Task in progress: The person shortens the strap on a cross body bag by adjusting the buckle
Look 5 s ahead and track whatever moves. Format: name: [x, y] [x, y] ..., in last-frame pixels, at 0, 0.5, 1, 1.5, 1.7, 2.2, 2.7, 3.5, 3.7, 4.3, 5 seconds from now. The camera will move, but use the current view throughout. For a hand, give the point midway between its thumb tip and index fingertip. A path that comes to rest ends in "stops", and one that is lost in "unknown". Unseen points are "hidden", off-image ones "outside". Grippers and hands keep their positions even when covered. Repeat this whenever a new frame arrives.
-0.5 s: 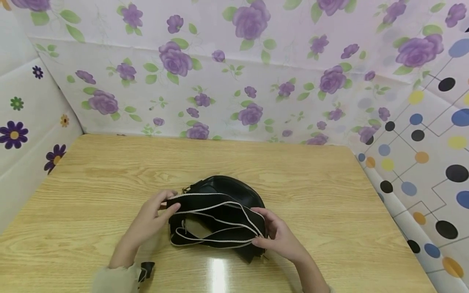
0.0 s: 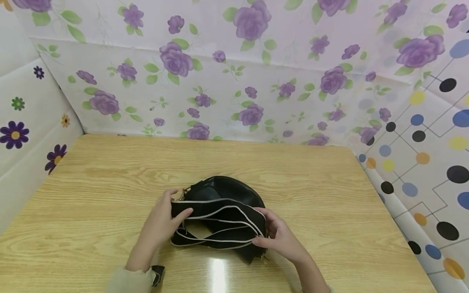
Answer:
left hand: [185, 198] [204, 226] [218, 232] [225, 235] [224, 231] [221, 232] [215, 230] [206, 229] [205, 229] [194, 228] [195, 231]
right hand: [248, 222] [248, 221] [247, 223] [245, 229] [245, 229] [246, 233] [249, 232] [249, 232] [249, 233] [251, 231] [252, 230]

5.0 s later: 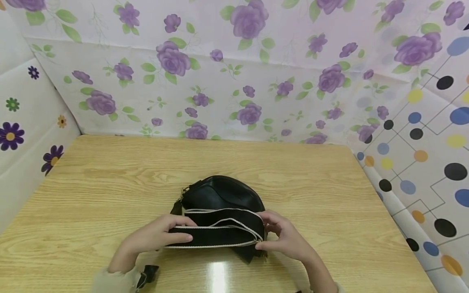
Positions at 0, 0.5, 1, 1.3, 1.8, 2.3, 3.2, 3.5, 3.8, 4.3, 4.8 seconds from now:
left hand: [193, 232] [205, 234] [221, 237] [226, 235] [223, 236] [214, 236] [203, 236] [197, 235] [192, 235] [184, 237] [179, 237]

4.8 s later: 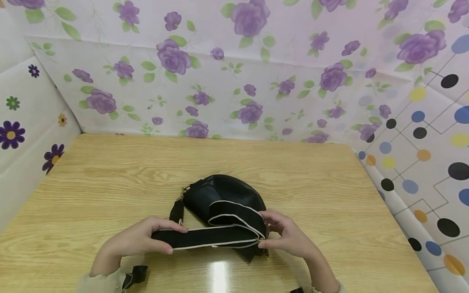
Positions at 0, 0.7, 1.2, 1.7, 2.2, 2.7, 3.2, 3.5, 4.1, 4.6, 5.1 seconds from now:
left hand: [179, 236] [178, 237] [192, 242] [208, 240] [221, 238] [226, 237] [223, 232] [229, 229] [226, 231] [220, 231] [217, 232]

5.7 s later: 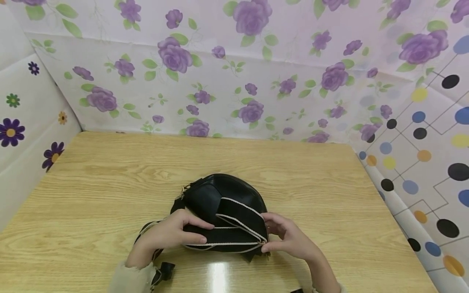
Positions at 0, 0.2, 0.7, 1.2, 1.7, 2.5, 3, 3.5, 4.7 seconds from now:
left hand: [208, 230] [205, 230] [200, 231] [194, 230] [187, 230] [184, 232] [194, 235] [209, 240] [228, 230]

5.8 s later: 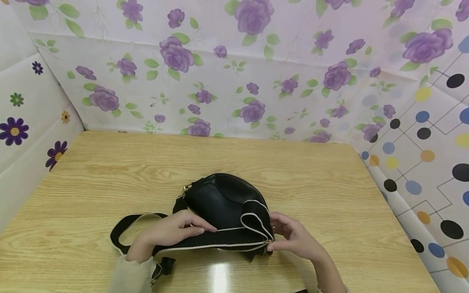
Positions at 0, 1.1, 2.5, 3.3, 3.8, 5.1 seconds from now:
left hand: [209, 229] [193, 227] [221, 231] [232, 236] [225, 238] [199, 238]

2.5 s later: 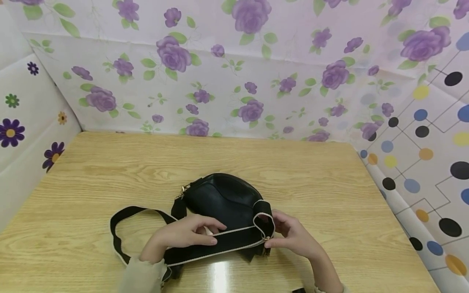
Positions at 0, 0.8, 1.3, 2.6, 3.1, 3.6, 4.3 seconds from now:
left hand: [220, 232] [231, 237] [224, 238] [198, 238] [193, 239] [189, 240] [181, 242]

